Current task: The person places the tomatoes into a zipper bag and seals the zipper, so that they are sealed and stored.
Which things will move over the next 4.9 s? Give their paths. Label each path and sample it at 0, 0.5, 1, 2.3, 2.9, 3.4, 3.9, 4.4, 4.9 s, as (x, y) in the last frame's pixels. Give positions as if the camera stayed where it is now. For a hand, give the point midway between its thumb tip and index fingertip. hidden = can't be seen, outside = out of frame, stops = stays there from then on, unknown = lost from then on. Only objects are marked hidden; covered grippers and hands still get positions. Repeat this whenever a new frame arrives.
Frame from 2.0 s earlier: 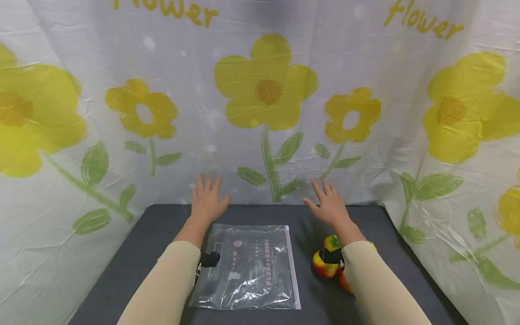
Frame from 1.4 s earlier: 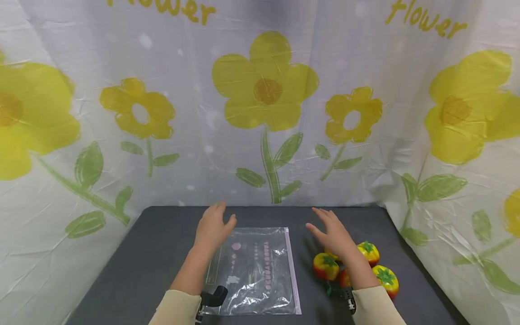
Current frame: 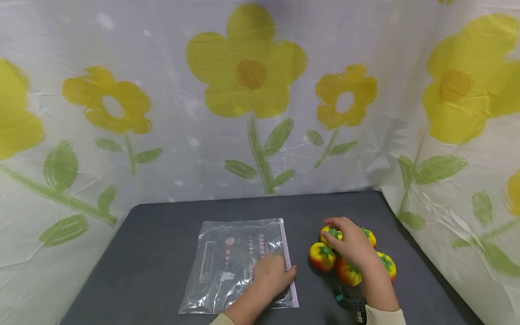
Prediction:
clear zipper bag: (239, 265) (239, 266) (233, 265) (221, 252) stops
left hand: (283, 270) (282, 271) (269, 258) (229, 238) (236, 238) stops
right hand: (317, 229) (313, 230) (286, 245) (273, 258) (305, 232) (350, 229) (365, 233) (360, 234) (359, 234)

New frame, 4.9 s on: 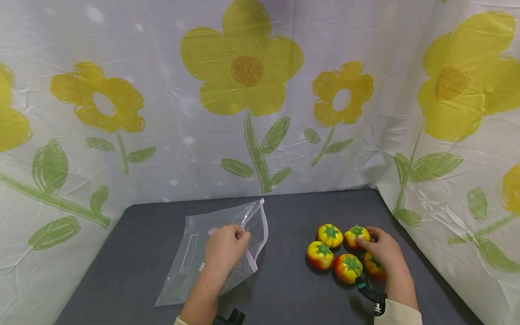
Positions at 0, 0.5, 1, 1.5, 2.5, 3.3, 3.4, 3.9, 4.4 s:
clear zipper bag: (214, 253) (213, 253) (213, 253) (214, 254) (216, 253) (218, 254) (218, 255) (222, 253) (225, 254)
yellow-red tomato: (357, 237) (357, 236) (355, 223) (334, 218) (302, 221) (275, 231) (274, 231) (274, 235) (264, 242)
left hand: (236, 240) (236, 240) (237, 241) (239, 241) (241, 239) (246, 240) stops
right hand: (357, 233) (357, 230) (353, 219) (333, 214) (303, 218) (277, 227) (276, 228) (274, 231) (271, 237)

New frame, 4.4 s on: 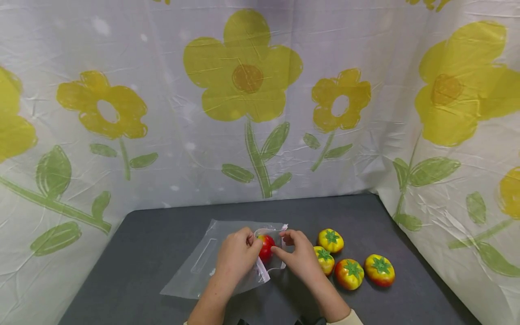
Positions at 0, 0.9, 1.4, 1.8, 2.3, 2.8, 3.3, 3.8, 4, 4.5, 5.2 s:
yellow-red tomato: (331, 240) (331, 240) (331, 240) (331, 240) (331, 240) (329, 239) (329, 238) (331, 233) (329, 229) (326, 225) (305, 231)
right hand: (272, 241) (291, 231) (315, 225) (326, 223) (329, 231) (326, 237) (326, 237) (327, 231) (326, 228) (323, 223) (303, 229)

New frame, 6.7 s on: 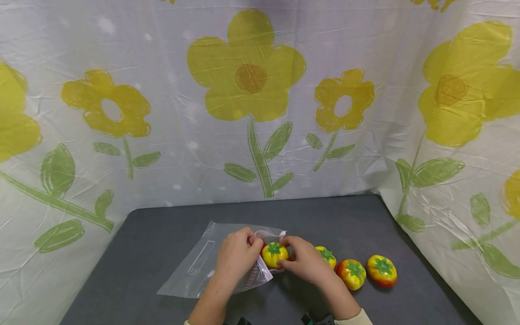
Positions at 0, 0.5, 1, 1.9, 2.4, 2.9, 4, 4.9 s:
clear zipper bag: (224, 259) (223, 258) (223, 258) (221, 261) (220, 264) (219, 268) (223, 272) (225, 272)
yellow-red tomato: (275, 255) (271, 258) (266, 260) (266, 260) (266, 260) (263, 266) (264, 265) (245, 273)
yellow-red tomato: (382, 271) (382, 271) (382, 271) (382, 271) (378, 269) (374, 249) (303, 245) (287, 259)
left hand: (251, 244) (249, 243) (248, 245) (247, 246) (245, 249) (242, 246) stops
right hand: (274, 253) (272, 254) (283, 245) unknown

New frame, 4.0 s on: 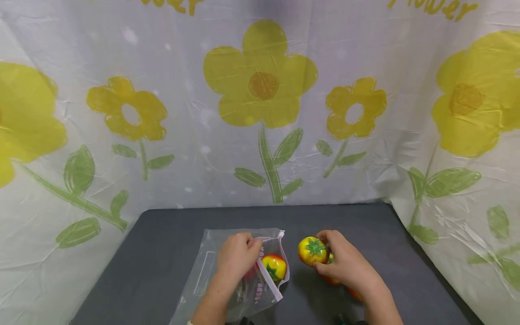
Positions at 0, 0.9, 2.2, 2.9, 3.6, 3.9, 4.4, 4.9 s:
yellow-red tomato: (274, 267) (256, 274) stops
yellow-red tomato: (312, 251) (295, 264) (277, 267) stops
yellow-red tomato: (355, 292) (355, 292) (355, 292) (355, 292) (355, 292) (360, 284) (362, 281) (354, 254)
right hand: (310, 251) (293, 264) (293, 255) (336, 246) (356, 270) (355, 271) (358, 272) (353, 247)

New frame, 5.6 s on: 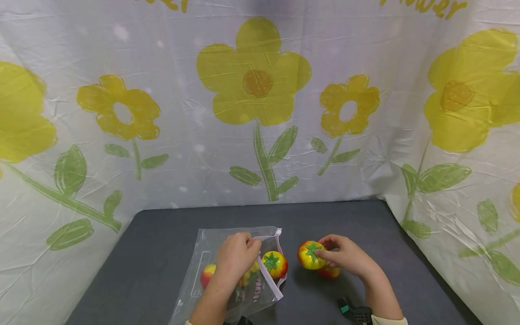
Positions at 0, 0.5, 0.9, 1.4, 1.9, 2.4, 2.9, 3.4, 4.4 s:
yellow-red tomato: (312, 255) (303, 261) (295, 262) (284, 264) (276, 268) (271, 275) (272, 273) (273, 276) (273, 269)
right hand: (311, 248) (302, 255) (295, 255) (285, 257) (276, 260) (273, 260) (276, 263) (276, 267) (319, 242)

